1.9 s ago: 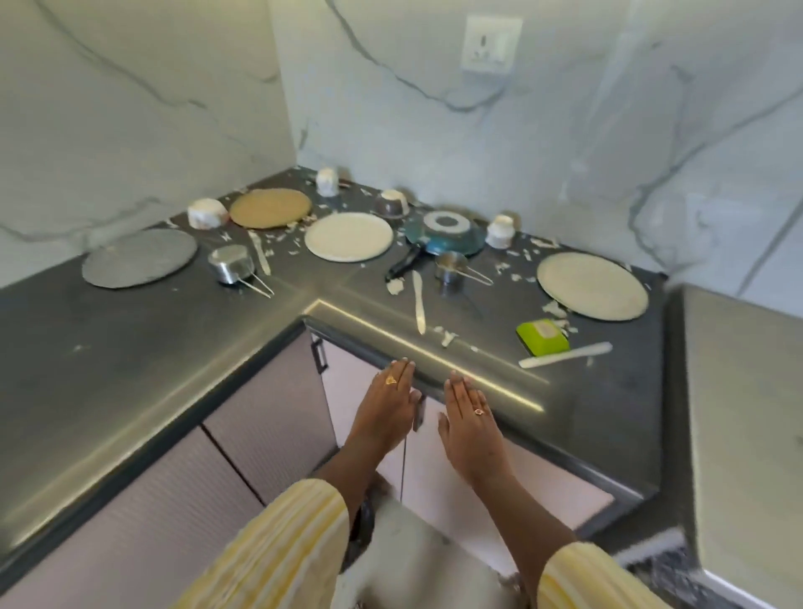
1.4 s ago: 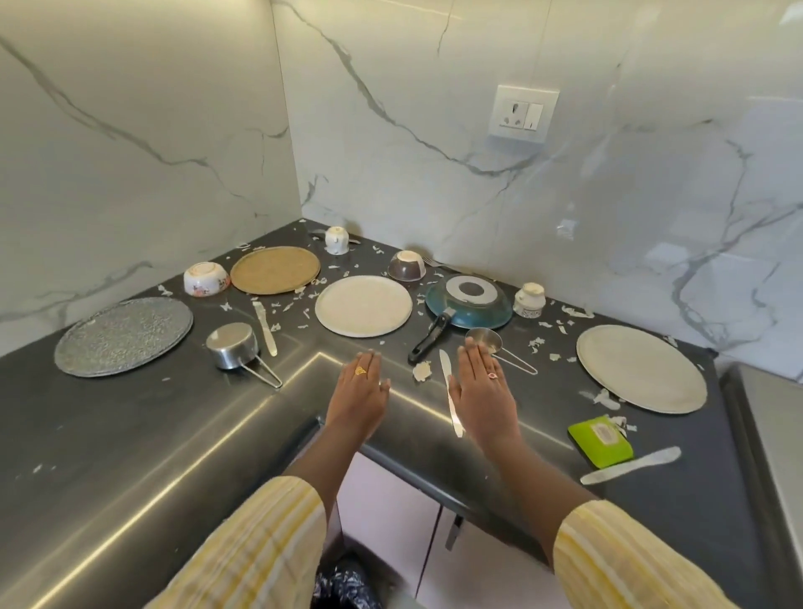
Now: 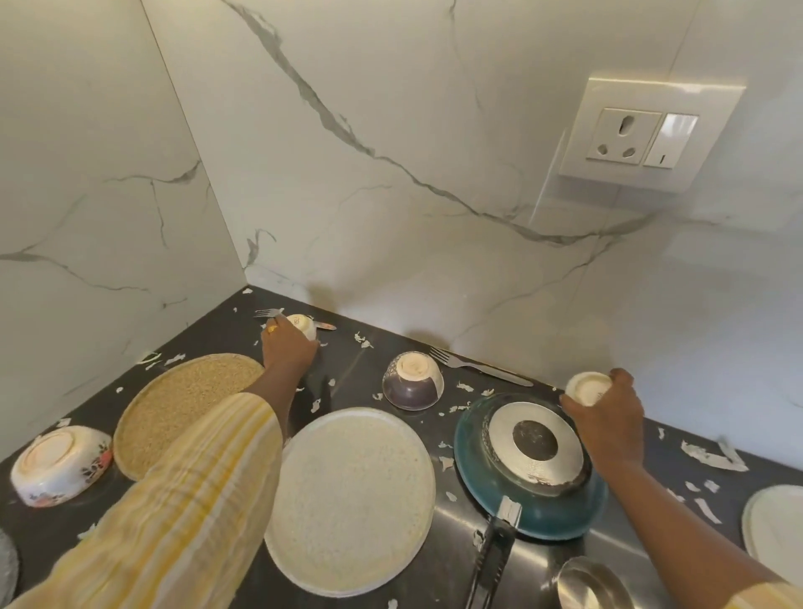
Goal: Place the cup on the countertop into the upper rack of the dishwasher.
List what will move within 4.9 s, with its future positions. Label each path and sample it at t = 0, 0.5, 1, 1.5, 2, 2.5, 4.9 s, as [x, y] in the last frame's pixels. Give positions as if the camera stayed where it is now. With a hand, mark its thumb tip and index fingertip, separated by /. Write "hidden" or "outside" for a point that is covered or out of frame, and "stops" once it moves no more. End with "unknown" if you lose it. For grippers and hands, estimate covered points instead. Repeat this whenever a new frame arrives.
small white patterned cup: [300, 329] [304, 327] [314, 337] [353, 449] outside hidden outside
small white cup: [587, 392] [529, 374] [510, 379] [487, 447] outside hidden outside
left hand: [318, 336]/[276, 316] [318, 342]/[291, 313] [334, 347]/[306, 317] [380, 473]/[344, 405] outside outside outside
right hand: [561, 397]/[609, 374] [510, 391]/[535, 356] [493, 397]/[517, 354] [461, 465]/[495, 408] outside outside outside

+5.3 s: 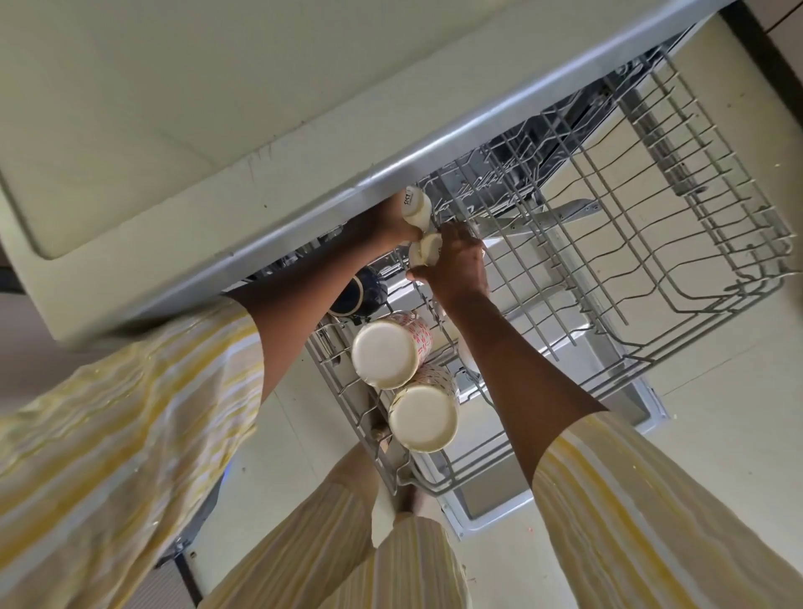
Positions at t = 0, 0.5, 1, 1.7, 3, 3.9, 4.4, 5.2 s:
left hand: [423, 237]/[408, 180] [423, 222]/[402, 170] [413, 241]/[389, 207] [210, 496]/[166, 448] unknown
right hand: [410, 271]/[438, 228] [408, 271]/[442, 233] [424, 277]/[442, 261] [224, 497]/[254, 427] unknown

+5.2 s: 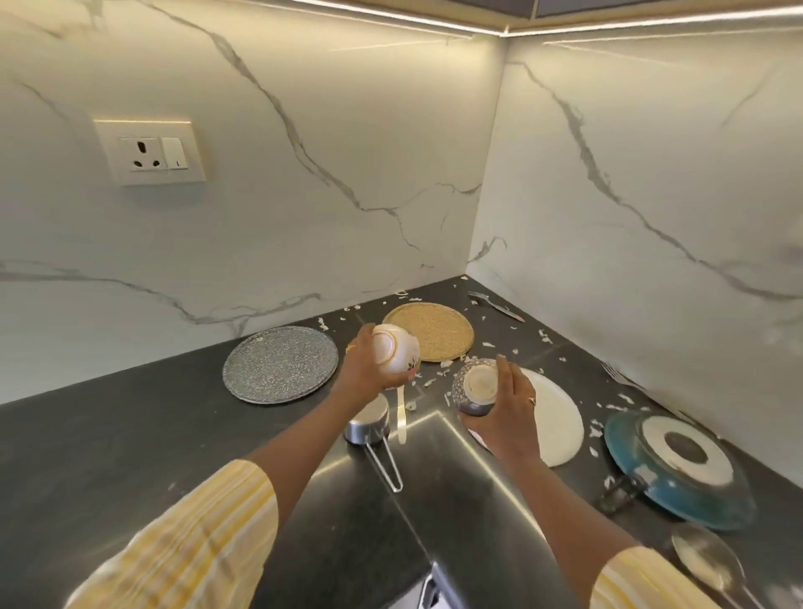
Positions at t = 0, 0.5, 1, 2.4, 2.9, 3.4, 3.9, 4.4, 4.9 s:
white floral bowl: [394, 350] [391, 598] outside hidden hidden hidden hidden hidden hidden
dark patterned bowl: [477, 385] outside outside hidden hidden hidden hidden hidden hidden
left hand: [414, 377]/[376, 328] outside/[388, 508] outside unknown
right hand: [455, 411]/[497, 360] outside/[532, 602] outside unknown

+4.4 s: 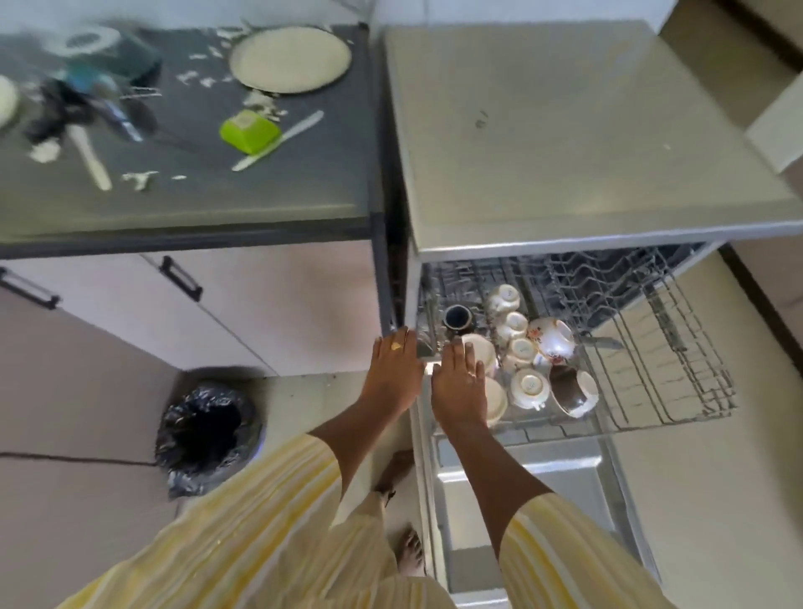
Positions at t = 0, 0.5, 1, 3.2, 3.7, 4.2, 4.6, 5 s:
green square bowl: [250, 131] [250, 131] [250, 131] [548, 301] [532, 295] [538, 298] stops
left hand: [422, 358]/[415, 324] [234, 310]/[204, 281] [186, 205]/[145, 175] [467, 315]/[449, 286] unknown
right hand: [442, 367]/[453, 339] [246, 319]/[248, 278] [230, 189]/[226, 169] [536, 305]/[562, 295] [533, 295]/[550, 280] [536, 304]/[545, 303] [482, 328]/[493, 322] [395, 345]/[407, 320]

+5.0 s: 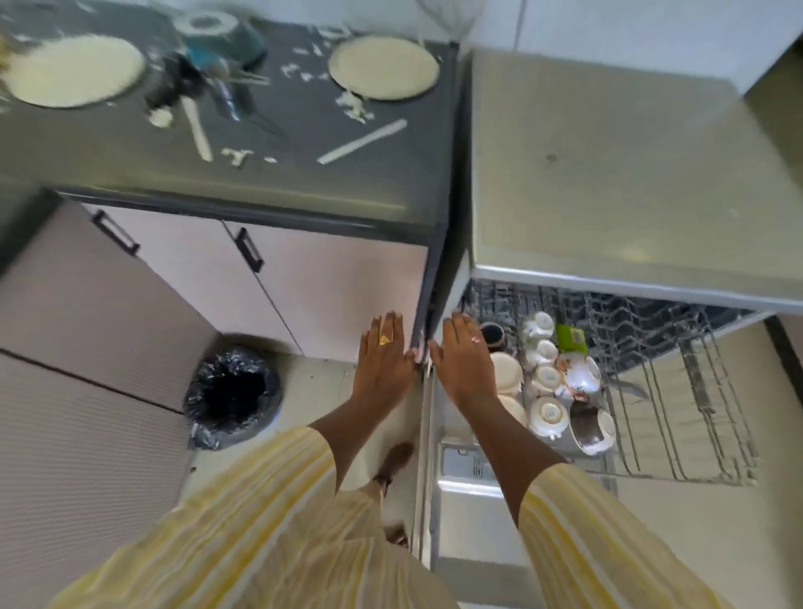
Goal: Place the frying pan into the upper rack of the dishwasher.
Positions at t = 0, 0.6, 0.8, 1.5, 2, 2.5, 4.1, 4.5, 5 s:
teal frying pan: [216, 38] [216, 38] [216, 38] [216, 38] [211, 35] outside [389, 373] [621, 402] [673, 371]
left hand: [411, 345]/[394, 311] [265, 243]/[230, 213] [207, 178]/[173, 151] [149, 119]/[115, 108] [152, 121]/[118, 108] [153, 123]/[121, 111] [371, 427]/[361, 395] [526, 440]/[493, 412] [550, 454]/[514, 424]
right hand: [433, 350]/[448, 329] [298, 258]/[308, 228] [263, 194]/[271, 170] [174, 76]/[180, 71] [180, 65]/[202, 49] outside [445, 425]/[438, 400] [645, 455]/[639, 433] [659, 411]/[665, 399]

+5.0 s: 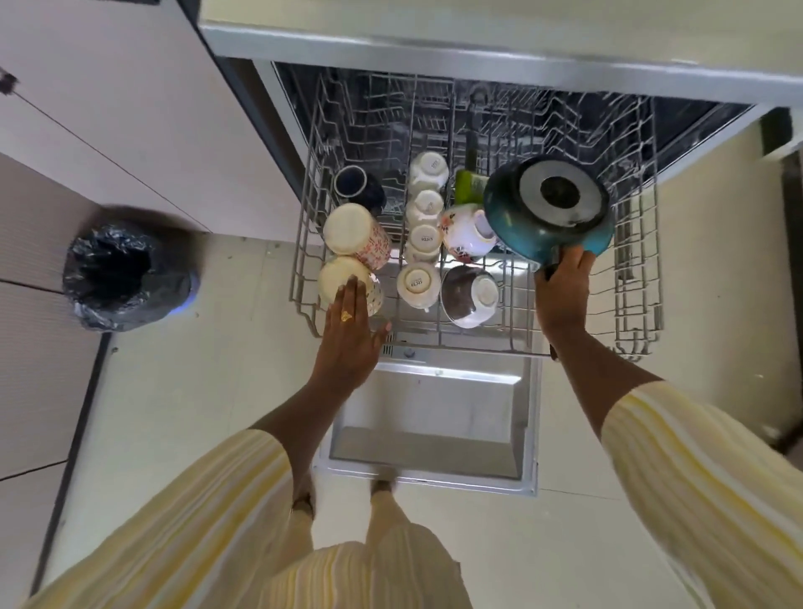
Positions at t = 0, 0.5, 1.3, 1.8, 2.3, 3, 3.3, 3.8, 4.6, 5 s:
teal frying pan: [548, 208] [551, 191] [543, 204] [523, 111] [523, 111] [523, 111] [523, 111] [523, 111] hidden hidden
upper dishwasher rack: [483, 213] [483, 213] [483, 213] [483, 214] [482, 204] [489, 125] [480, 99] [488, 87] [478, 148] [478, 148]
lower dishwasher rack: hidden hidden hidden hidden hidden [448, 216] [448, 216] [448, 216] [450, 220] [452, 246]
left hand: [389, 325]/[359, 291] [387, 322]/[356, 287] [391, 324]/[343, 291] [367, 331]/[308, 336] [365, 321]/[307, 322] [379, 204]/[323, 209] [373, 157]/[318, 164] [383, 133]/[328, 142] [428, 253]/[429, 228] [415, 328]/[421, 305]
right hand: [548, 271]/[562, 256] [545, 248]/[555, 240] [544, 269]/[569, 260] unknown

